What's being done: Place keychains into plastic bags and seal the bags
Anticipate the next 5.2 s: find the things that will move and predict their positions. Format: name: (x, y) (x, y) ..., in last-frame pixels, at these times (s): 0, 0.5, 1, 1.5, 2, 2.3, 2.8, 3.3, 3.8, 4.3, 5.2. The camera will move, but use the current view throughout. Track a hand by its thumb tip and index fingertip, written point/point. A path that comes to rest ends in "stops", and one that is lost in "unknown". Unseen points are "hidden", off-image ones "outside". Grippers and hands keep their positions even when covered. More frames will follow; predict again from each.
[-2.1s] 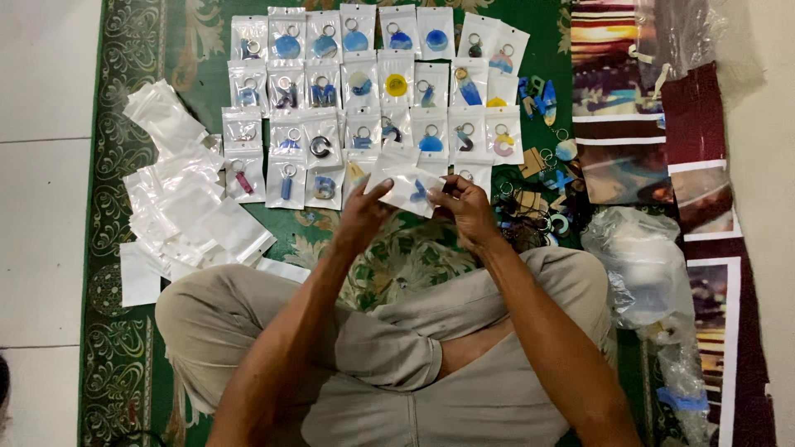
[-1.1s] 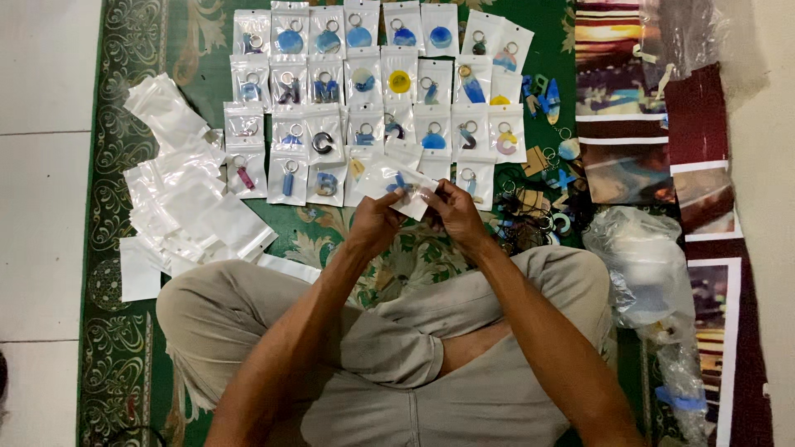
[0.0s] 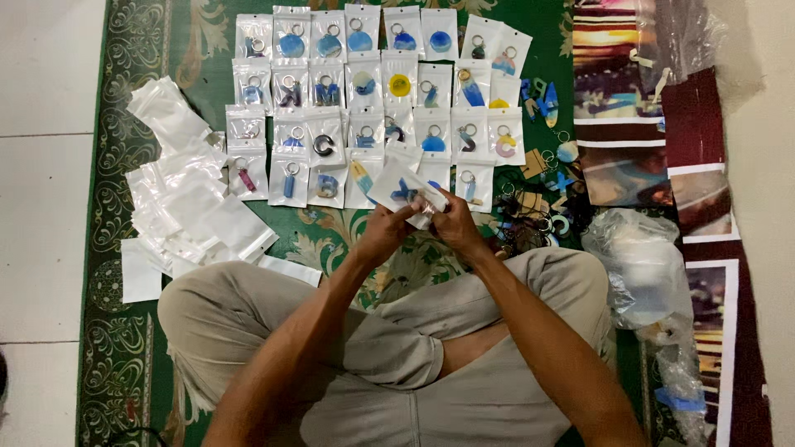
white zip bag with clear front: (405, 192) (405, 194) (409, 190) (410, 198) (405, 192) (406, 188) (433, 215) (428, 214) (420, 214) (420, 220) (411, 215)
blue letter X keychain: (404, 192) (401, 191) (404, 188) (398, 190) (388, 184) (387, 186) (434, 230) (430, 230) (421, 229) (421, 235) (412, 229)
left hand: (419, 203)/(420, 189) (415, 201)/(422, 197) (428, 200)/(435, 197) (402, 190)/(407, 190) (399, 185)/(406, 185) (399, 185)/(388, 176) (434, 230)/(433, 204) (412, 189)/(424, 201) (416, 184)/(420, 197) (420, 195)/(417, 213) (410, 183)/(405, 210)
right hand: (425, 202)/(424, 205) (424, 208)/(422, 207) (425, 198)/(430, 183) (408, 200)/(410, 198) (409, 195)/(411, 198) (441, 170)/(427, 187) (429, 180)/(436, 194) (442, 179)/(439, 199) (430, 185)/(434, 204) (429, 193)/(431, 203) (416, 192)/(428, 210)

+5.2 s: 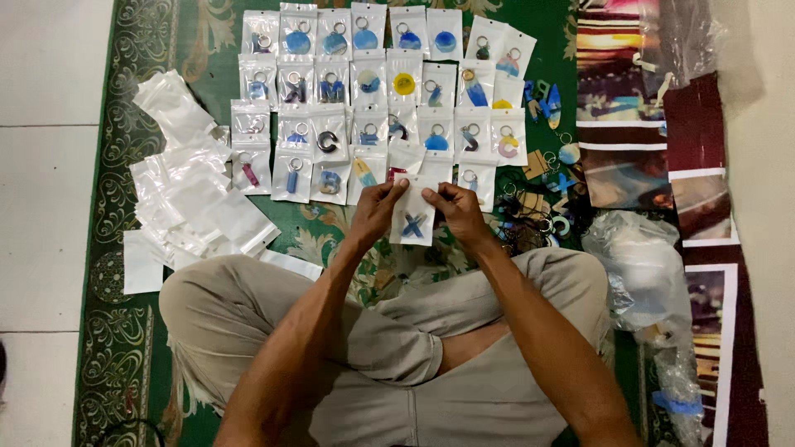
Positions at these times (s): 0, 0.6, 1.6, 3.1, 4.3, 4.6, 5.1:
white zip bag with clear front: (414, 211) (364, 187) (279, 108) stops
blue letter X keychain: (414, 225) (360, 206) (276, 122) stops
white zip bag with clear front: hidden hidden hidden (354, 197) (389, 200) (394, 201) (385, 205)
left hand: (413, 179)/(408, 207) (367, 197)/(360, 189) (214, 205)/(186, 186) (327, 194)/(319, 187) (419, 201)/(410, 186) (421, 195)/(416, 184) (408, 198)/(406, 187)
right hand: (418, 189)/(429, 208) (370, 183)/(381, 202) (284, 114)/(292, 120) (427, 214)/(427, 200) (430, 213)/(429, 220) (431, 220)/(427, 221) (417, 219)/(414, 233)

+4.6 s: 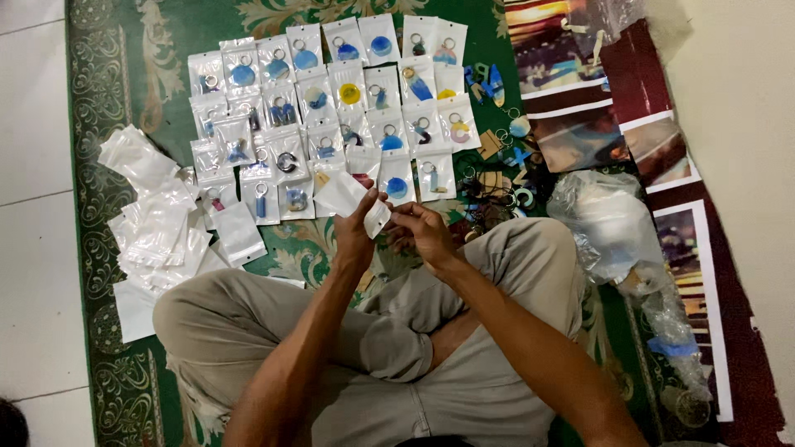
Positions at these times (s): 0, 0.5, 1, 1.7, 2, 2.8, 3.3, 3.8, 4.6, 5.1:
white zip bag with clear front: (353, 202) (344, 208) (369, 219) (329, 224) (341, 216) (333, 207) (339, 203) (333, 215) (321, 220) (328, 217)
left hand: (375, 191)/(371, 182) (363, 196)/(362, 187) (363, 207)/(380, 210) (317, 203)/(345, 198) (350, 190)/(362, 200) (353, 207)/(352, 218) (356, 211)/(351, 210) (360, 208)/(365, 201) (350, 205)/(352, 209) (369, 209)/(365, 213)
right hand: (392, 213)/(390, 215) (377, 215)/(378, 229) (384, 206)/(383, 207) (355, 241)/(364, 236) (361, 230)/(368, 240) (365, 222)/(368, 215) (364, 231)/(365, 209) (355, 240)/(352, 235) (346, 258)/(336, 240) (412, 198)/(414, 193)

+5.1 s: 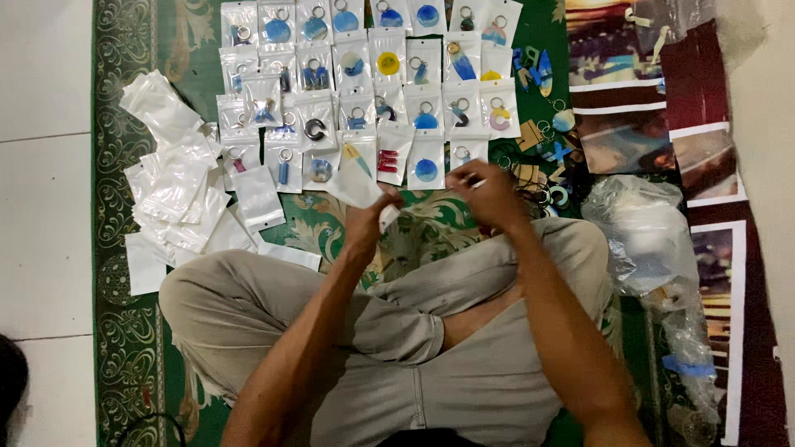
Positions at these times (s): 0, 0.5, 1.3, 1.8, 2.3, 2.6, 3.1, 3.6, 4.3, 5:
white zip bag with clear front: (359, 191) (450, 176) (481, 153) (514, 150) (487, 149) (501, 165) (520, 138) (505, 144) (504, 148) (498, 134)
dark blue keychain: hidden hidden (546, 157) (559, 154) (577, 153) (591, 153) (569, 148) (556, 155) stops
left hand: (404, 188)/(398, 192) (473, 197)/(476, 187) (506, 174)/(506, 169) (548, 174)/(546, 160) (522, 165)/(514, 160) (526, 190)/(512, 183) (566, 153)/(551, 152) (552, 152)/(540, 151) (542, 161)/(535, 153) (553, 134)/(503, 139)
right hand: (448, 182)/(450, 177) (567, 163)/(564, 161) (542, 159)/(548, 157) (559, 150)/(565, 157) (575, 159)/(575, 154) (607, 146)/(608, 147) (581, 141)/(568, 152) (568, 149)/(560, 160) (559, 156)/(558, 153) (563, 147)/(571, 143)

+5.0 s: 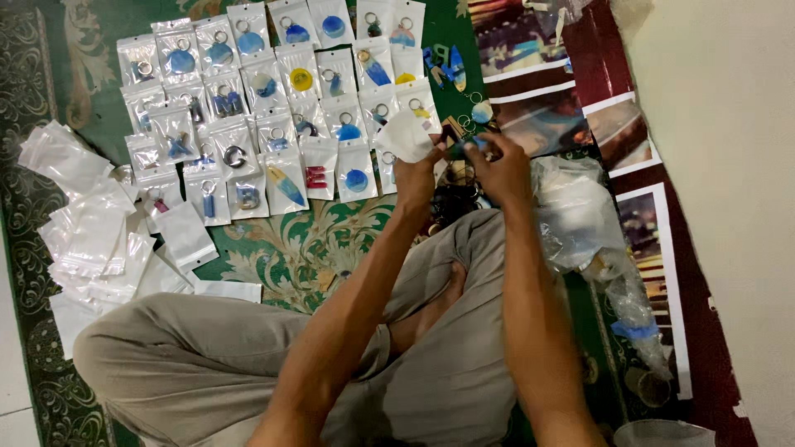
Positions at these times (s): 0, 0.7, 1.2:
white zip bag with clear front: (406, 138) (278, 208) (273, 203)
dark blue keychain: (462, 147) (359, 196) (324, 212)
left hand: (454, 131)/(416, 141) (310, 203)/(306, 194) (319, 210)/(313, 202)
right hand: (467, 141)/(478, 135) (360, 198)/(368, 183) (334, 206)/(329, 199)

